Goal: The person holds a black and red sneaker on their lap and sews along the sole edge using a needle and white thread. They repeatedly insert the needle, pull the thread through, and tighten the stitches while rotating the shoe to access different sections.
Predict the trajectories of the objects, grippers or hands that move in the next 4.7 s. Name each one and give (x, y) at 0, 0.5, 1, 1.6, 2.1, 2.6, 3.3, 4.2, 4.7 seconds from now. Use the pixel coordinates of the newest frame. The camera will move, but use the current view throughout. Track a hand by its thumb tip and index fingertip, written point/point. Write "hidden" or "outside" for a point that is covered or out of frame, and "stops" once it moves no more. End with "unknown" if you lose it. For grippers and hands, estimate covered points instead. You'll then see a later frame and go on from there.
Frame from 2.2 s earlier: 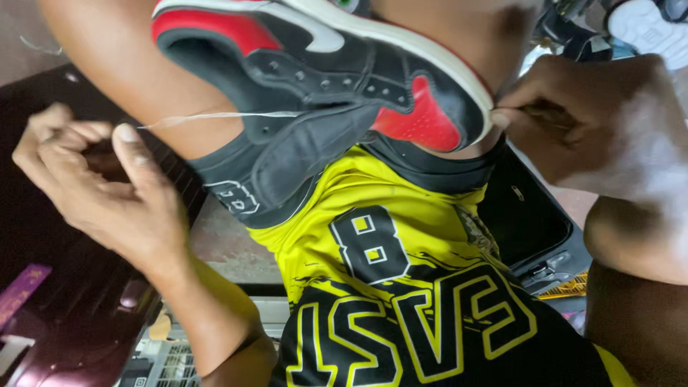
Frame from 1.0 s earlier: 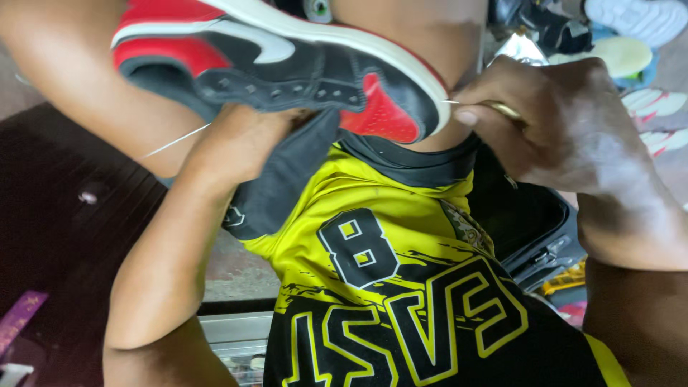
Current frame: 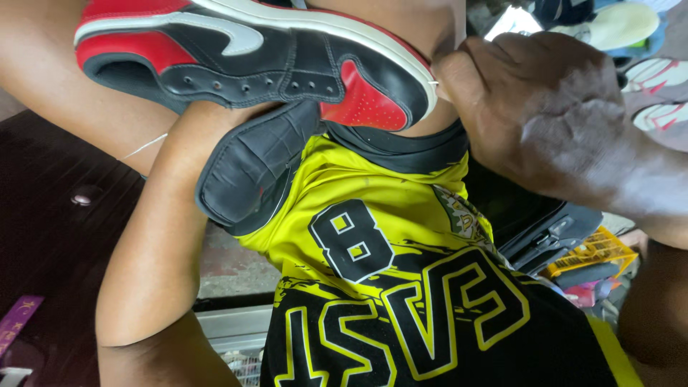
black and red sneaker: (258, 70) (256, 60) (256, 52) (245, 47) (243, 57) (242, 53) (262, 57) (264, 39) (256, 50)
brass-handled sewing awl: (443, 84) (521, 52) (550, 70) (482, 100) (512, 74) (504, 81) (494, 91) (453, 64) (509, 95)
white thread: (145, 147) (456, 71) (459, 79) (441, 103) (458, 102) (454, 121) (456, 88) (228, 107) (92, 131)
left hand: (295, 108)/(300, 83) (279, 104)/(272, 80) (401, 173)/(389, 150) (427, 93)/(455, 9) (464, 151)/(445, 11) (470, 158)/(447, 4) (193, 168)/(173, 173) (241, 115)/(224, 96) (255, 84)/(240, 100)
right hand: (469, 89)/(481, 93) (487, 80)/(574, 57) (507, 84)/(578, 85) (451, 135)/(450, 94) (471, 48)/(478, 42) unknown

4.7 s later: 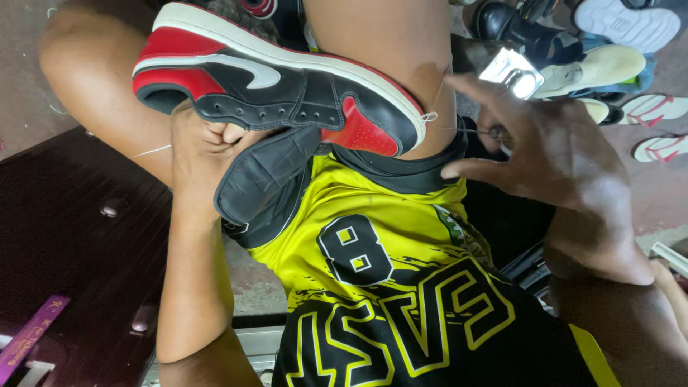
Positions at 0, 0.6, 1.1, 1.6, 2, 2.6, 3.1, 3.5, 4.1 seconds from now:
black and red sneaker: (282, 91) (285, 99) (273, 82) (269, 100) (246, 165) (228, 207) (244, 174) (230, 139) (236, 121)
brass-handled sewing awl: (489, 132) hidden hidden (440, 125) (435, 85) (413, 77) (444, 120) (415, 161) (400, 143)
white thread: (153, 152) (166, 148) (156, 140) (415, 131) (406, 154) (374, 134) (378, 169) (419, 120) (409, 123)
left hand: (280, 119)/(268, 131) (303, 141)/(296, 118) (289, 123)/(274, 115) (360, 158)/(350, 131) (361, 211)/(339, 194) (340, 211)/(348, 201) (333, 218)/(321, 196) (332, 179)/(313, 157) (355, 165)/(308, 179)
right hand: (446, 169)/(467, 68) (446, 142)/(451, 156) (368, 110)/(387, 124) (443, 88)/(437, 110) (413, 90)/(405, 98) (404, 78)/(384, 87) (441, 89)/(425, 103) (401, 155)/(385, 141) (420, 143)/(392, 130)

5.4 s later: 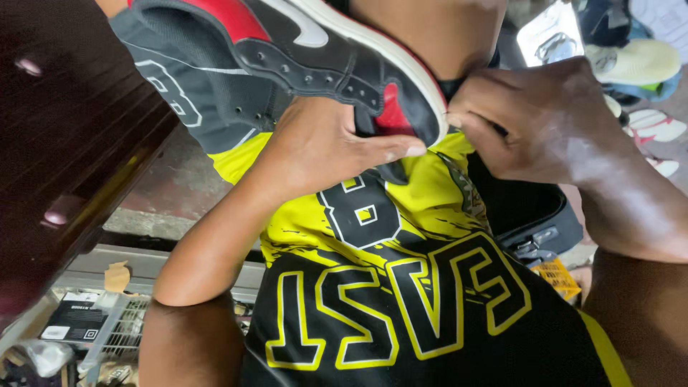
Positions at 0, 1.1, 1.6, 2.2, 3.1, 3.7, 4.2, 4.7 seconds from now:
black and red sneaker: (317, 59) (337, 43) (339, 27) (323, 43) (326, 48) (323, 34) (340, 22) (331, 22)
brass-handled sewing awl: (484, 121) (496, 109) (495, 127) (448, 135) (467, 123) (541, 121) (523, 127) (546, 137)
white thread: (220, 71) (234, 120) (448, 121) (451, 124) (457, 127) (459, 134) (474, 127) (475, 137)
left hand: (408, 146)/(388, 106) (155, 114)/(166, 118) (342, 84)/(335, 85) (353, 112)/(361, 100) (354, 109)/(365, 91) (319, 105)/(301, 109) (462, 122)/(481, 97) (444, 132)/(506, 58)
right hand: (455, 109)/(461, 114) (485, 120)/(478, 111) (475, 128)/(486, 123) (456, 140)/(459, 135) (470, 135)/(488, 129) (502, 134)/(573, 133) (482, 140)/(546, 138) (505, 154)/(501, 156)

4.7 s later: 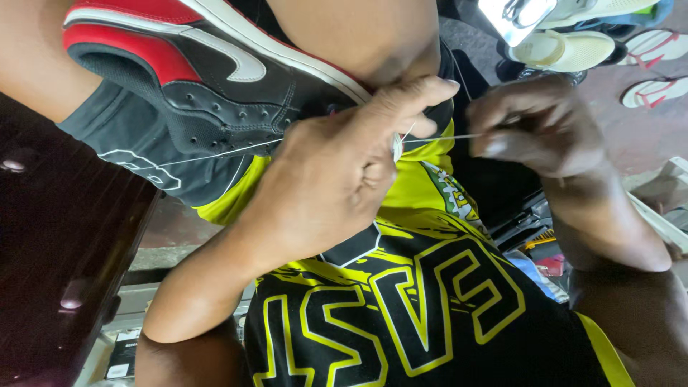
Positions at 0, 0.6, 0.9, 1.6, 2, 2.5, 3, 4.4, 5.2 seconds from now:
black and red sneaker: (237, 75) (230, 79) (230, 77) (231, 76) (236, 79) (246, 79) (256, 87) (254, 80) (241, 89)
brass-handled sewing awl: (514, 120) (576, 96) (456, 122) hidden hidden hidden hidden (419, 135) (467, 161)
white thread: (435, 139) (455, 125) (435, 169) (428, 167) (401, 141) (395, 152) (401, 143) (151, 141) (406, 153)
left hand: (393, 153)/(433, 69) (443, 172)/(427, 53) (444, 190)/(415, 52) (445, 188)/(406, 43) (342, 179)/(278, 117) (282, 146)/(251, 136) (277, 149)/(250, 144) (282, 137)/(261, 143) (260, 123)/(250, 106)
right hand: (473, 148)/(472, 148) (485, 111)/(503, 107) (406, 120)/(414, 110) (485, 129)/(473, 105) (536, 124)/(508, 91) (470, 137)/(466, 132) (434, 161)/(425, 150) (367, 168)/(386, 108) (424, 205)/(420, 102)

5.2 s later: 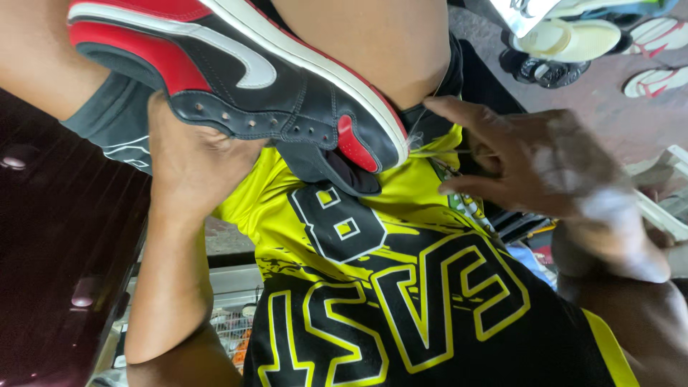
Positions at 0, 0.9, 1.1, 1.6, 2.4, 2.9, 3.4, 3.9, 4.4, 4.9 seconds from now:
black and red sneaker: (253, 81) (252, 84) (246, 66) (251, 69) (255, 99) (256, 98) (254, 92) (275, 98) (297, 98) (301, 93)
brass-handled sewing awl: (478, 154) (431, 151) (395, 132) (411, 32) (436, 165) (412, 156) (418, 154) (425, 151) (431, 147) (427, 144)
white thread: (417, 145) (411, 112) (413, 113) (418, 116) (425, 120) (425, 120) (425, 120) (197, 160) (228, 162) (232, 169)
left hand: (272, 115)/(262, 98) (286, 152)/(270, 119) (291, 145)/(274, 115) (299, 162)/(292, 119) (323, 181)/(327, 164) (353, 183)/(339, 156) (351, 172)/(312, 172) (112, 167)/(96, 176) (213, 175)/(186, 167) (178, 181)/(191, 179)
right hand: (434, 197)/(432, 93) (402, 157)/(424, 170) (351, 129)/(394, 143) (409, 74)/(410, 104) (449, 160)/(423, 149) (454, 185)/(417, 148) (395, 150)/(405, 161) (419, 141)/(420, 138) (420, 151)/(415, 138) (423, 148)/(416, 138)

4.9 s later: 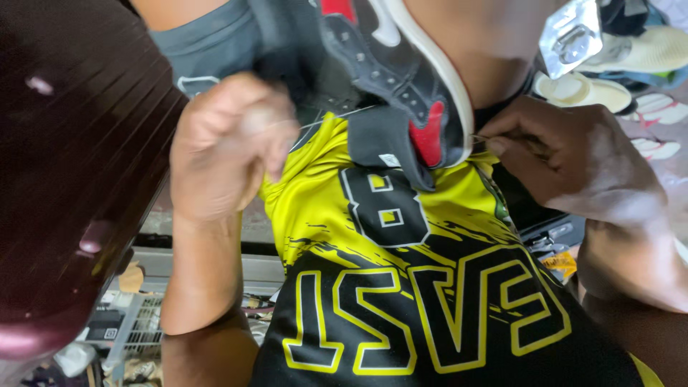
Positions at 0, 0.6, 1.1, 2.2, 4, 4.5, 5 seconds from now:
black and red sneaker: (387, 65) (348, 46) (338, 50) (362, 38) (366, 29) (414, 24) (382, 44)
brass-handled sewing awl: (503, 141) (486, 138) (476, 137) (576, 126) hidden (540, 150) (501, 135)
white thread: (333, 116) (295, 146) (292, 145) (484, 129) (482, 173) (485, 141) (487, 137)
left hand: (272, 117)/(282, 120) (372, 109)/(375, 90) (379, 106)/(378, 92) (354, 125)/(337, 126) (499, 173)/(566, 41) (469, 189)/(536, 143) (340, 117)/(285, 141)
right hand: (498, 144)/(492, 134) (493, 142)/(499, 143) (482, 149)/(492, 139) (531, 123)/(599, 132) (665, 73)/(673, 54) (541, 140)/(523, 117) (431, 160)/(470, 105)

